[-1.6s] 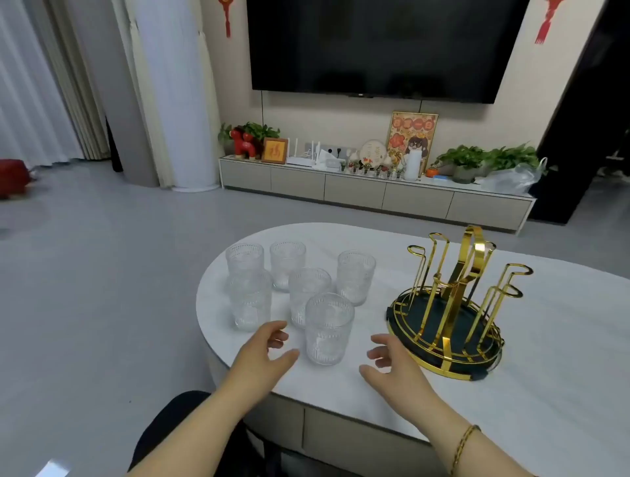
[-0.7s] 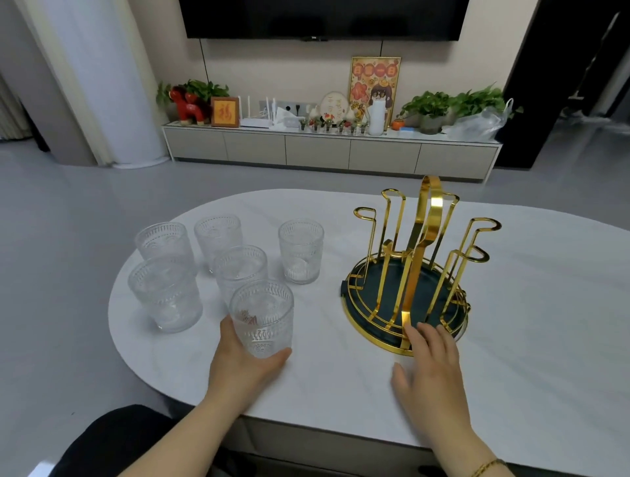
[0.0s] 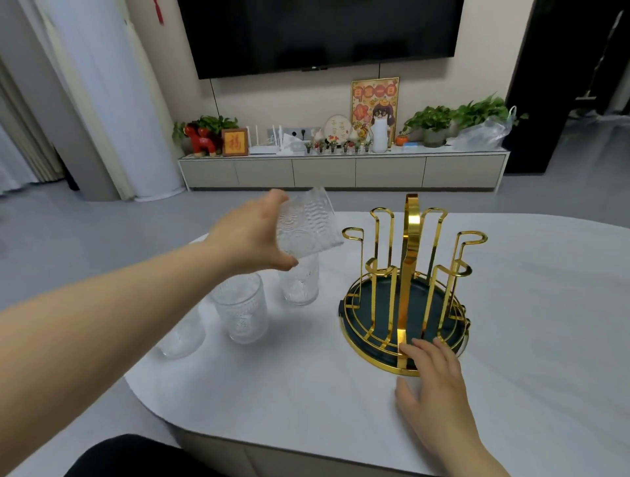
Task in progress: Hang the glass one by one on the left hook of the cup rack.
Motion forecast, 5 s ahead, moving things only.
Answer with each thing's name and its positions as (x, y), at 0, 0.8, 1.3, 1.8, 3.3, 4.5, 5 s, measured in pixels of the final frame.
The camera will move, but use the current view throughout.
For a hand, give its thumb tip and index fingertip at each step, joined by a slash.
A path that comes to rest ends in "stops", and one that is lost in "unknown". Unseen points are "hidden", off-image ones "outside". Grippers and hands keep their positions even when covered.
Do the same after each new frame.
clear ribbed glass: (307, 224) (353, 230) (366, 254) (355, 257) stops
clear ribbed glass: (241, 308) (241, 308) (241, 308) (241, 308) (240, 313) (363, 187) (379, 217)
left hand: (299, 262)/(286, 195) (319, 238)/(357, 190) (365, 262)/(375, 214) (361, 249)/(339, 212) (265, 324)/(224, 302) (348, 206)/(359, 153) (379, 221)/(376, 182)
right hand: (398, 369)/(398, 332) (390, 358)/(391, 325) (390, 359)/(389, 328) (389, 360)/(389, 328) (429, 353)/(438, 332) (425, 351)/(432, 335) (421, 346)/(439, 326)

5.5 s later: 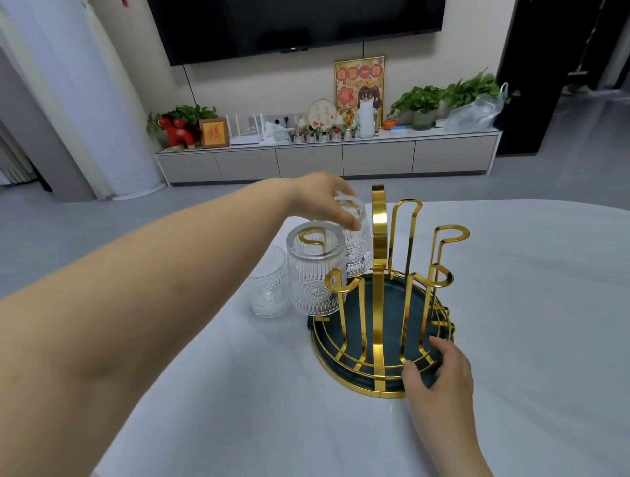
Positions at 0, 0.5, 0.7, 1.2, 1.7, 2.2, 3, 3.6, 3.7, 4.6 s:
clear ribbed glass: (349, 234) (338, 222) stops
clear ribbed glass: (79, 375) (79, 375) (79, 375) (89, 353) (99, 350) (176, 310) (336, 305) (356, 310) (357, 310) (341, 319)
left hand: (360, 222)/(352, 190) (215, 265)/(219, 257) (117, 343)/(118, 335) (139, 352)/(58, 342) (148, 353)/(90, 343) (201, 354)/(183, 268) (304, 333)/(328, 246) (335, 339)/(360, 253) (336, 339)/(361, 254) (339, 342)/(346, 244)
right hand: (400, 362)/(420, 333) (399, 363)/(420, 334) (396, 367)/(413, 342) (391, 373)/(403, 349) (391, 369)/(405, 345) (393, 369)/(405, 345) stops

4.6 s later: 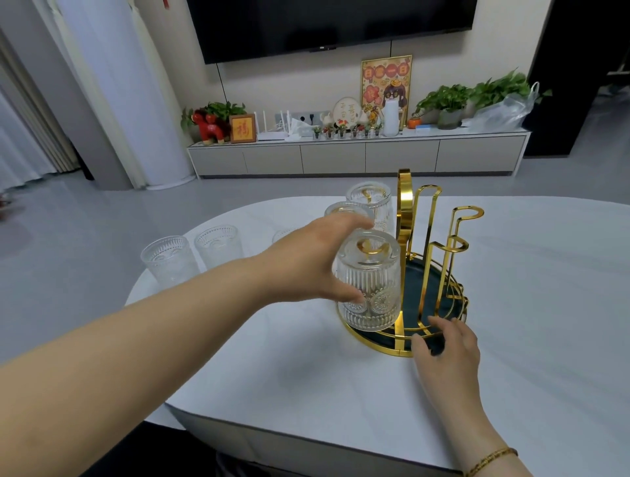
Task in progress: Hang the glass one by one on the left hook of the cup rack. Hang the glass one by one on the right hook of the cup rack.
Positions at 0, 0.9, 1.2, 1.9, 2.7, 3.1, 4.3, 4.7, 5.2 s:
clear ribbed glass: (170, 261) (170, 261) (165, 263) (150, 265) (318, 129) (435, 123) (418, 168) (419, 208) (413, 214)
left hand: (368, 294)/(376, 217) (187, 286)/(151, 277) (192, 274)/(142, 261) (181, 272)/(139, 270) (322, 168)/(313, 116) (427, 148)/(426, 88) (413, 182)/(421, 138) (420, 214)/(427, 179) (407, 152)/(411, 143)
right hand: (414, 334)/(423, 313) (400, 341)/(407, 316) (400, 342)/(404, 315) (402, 343)/(403, 314) (406, 338)/(417, 309) (400, 336)/(413, 308) (399, 325)/(415, 303) stops

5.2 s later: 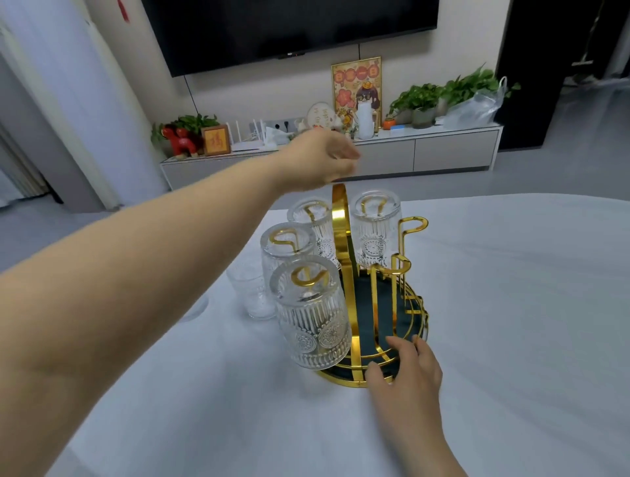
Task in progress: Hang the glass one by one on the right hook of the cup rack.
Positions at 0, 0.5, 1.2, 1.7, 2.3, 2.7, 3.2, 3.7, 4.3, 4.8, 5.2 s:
clear ribbed glass: (195, 308) (195, 308) (174, 284) (174, 288) (164, 207) (279, 160) (407, 192) (410, 192) (402, 208) (402, 194) (407, 232)
left hand: (359, 164)/(364, 153) (170, 270)/(167, 256) (200, 294)/(142, 292) (199, 296)/(154, 290) (183, 239)/(136, 186) (258, 217)/(265, 103) (363, 224)/(414, 132) (389, 210)/(420, 140) (410, 225)/(438, 158) (421, 191)/(433, 138) (416, 233)/(423, 182)
right hand: (372, 357)/(384, 329) (371, 363)/(382, 334) (369, 369)/(379, 336) (372, 374)/(379, 337) (372, 376)/(378, 337) (373, 376)/(379, 336) (374, 369)/(382, 332) (372, 368)/(382, 334) (373, 366)/(382, 332) stops

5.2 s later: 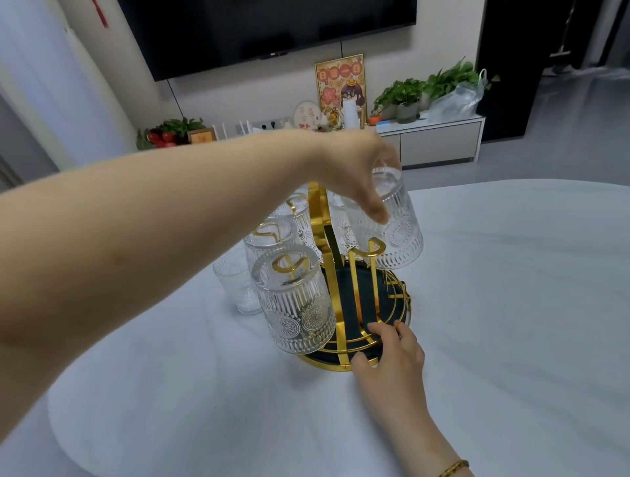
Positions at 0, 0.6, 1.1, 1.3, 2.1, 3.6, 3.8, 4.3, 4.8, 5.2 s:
clear ribbed glass: (385, 218) (391, 241) stops
clear ribbed glass: (235, 283) (235, 283) (235, 283) (235, 283) (237, 273) (329, 217) (350, 211) (332, 207) (341, 232) (345, 265)
left hand: (391, 216)/(397, 168) (409, 226)/(405, 186) (230, 199)/(242, 187) (173, 242)/(180, 228) (268, 294)/(233, 266) (312, 247)/(337, 154) (333, 236)/(358, 148) (321, 237)/(346, 146) (341, 252)/(370, 173) (341, 282)/(373, 206)
right hand: (357, 346)/(366, 317) (359, 345)/(367, 315) (360, 350)/(365, 318) (359, 353)/(364, 320) (355, 354)/(359, 321) (364, 352)/(362, 317) (362, 354)/(362, 316) (359, 357)/(369, 307) (357, 366)/(364, 309) (357, 369)/(365, 310)

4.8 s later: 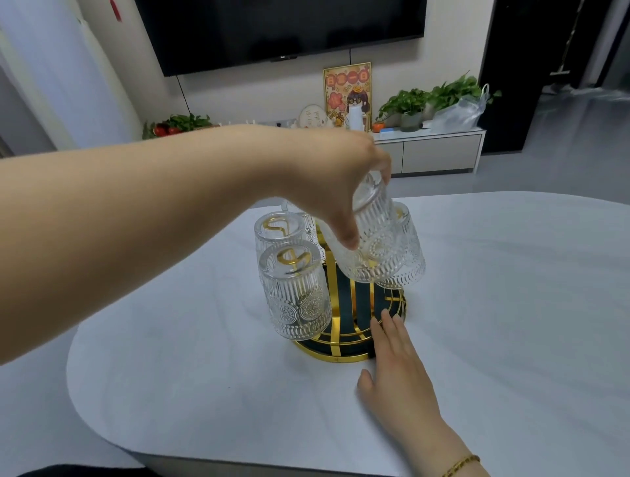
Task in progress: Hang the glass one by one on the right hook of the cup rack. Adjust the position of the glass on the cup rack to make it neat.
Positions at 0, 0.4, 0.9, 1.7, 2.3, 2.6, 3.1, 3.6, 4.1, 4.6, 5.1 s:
clear ribbed glass: (362, 228) (362, 258) (365, 285) stops
left hand: (363, 246)/(389, 177) (360, 273)/(389, 207) (363, 292)/(395, 235) (311, 306)/(268, 251) (313, 298)/(272, 255) (313, 294)/(275, 249) (320, 290)/(280, 246) (297, 287)/(265, 249) (279, 256)/(266, 213) (286, 255)/(272, 200) (274, 244)/(272, 202)
right hand: (364, 354)/(373, 302) (364, 356)/(373, 304) (363, 365)/(367, 309) (361, 374)/(369, 314) (358, 371)/(366, 314) (359, 371)/(366, 313) (361, 372)/(366, 313) (359, 371)/(366, 314) (360, 369)/(367, 315) (355, 363)/(366, 311) (354, 360)/(367, 309)

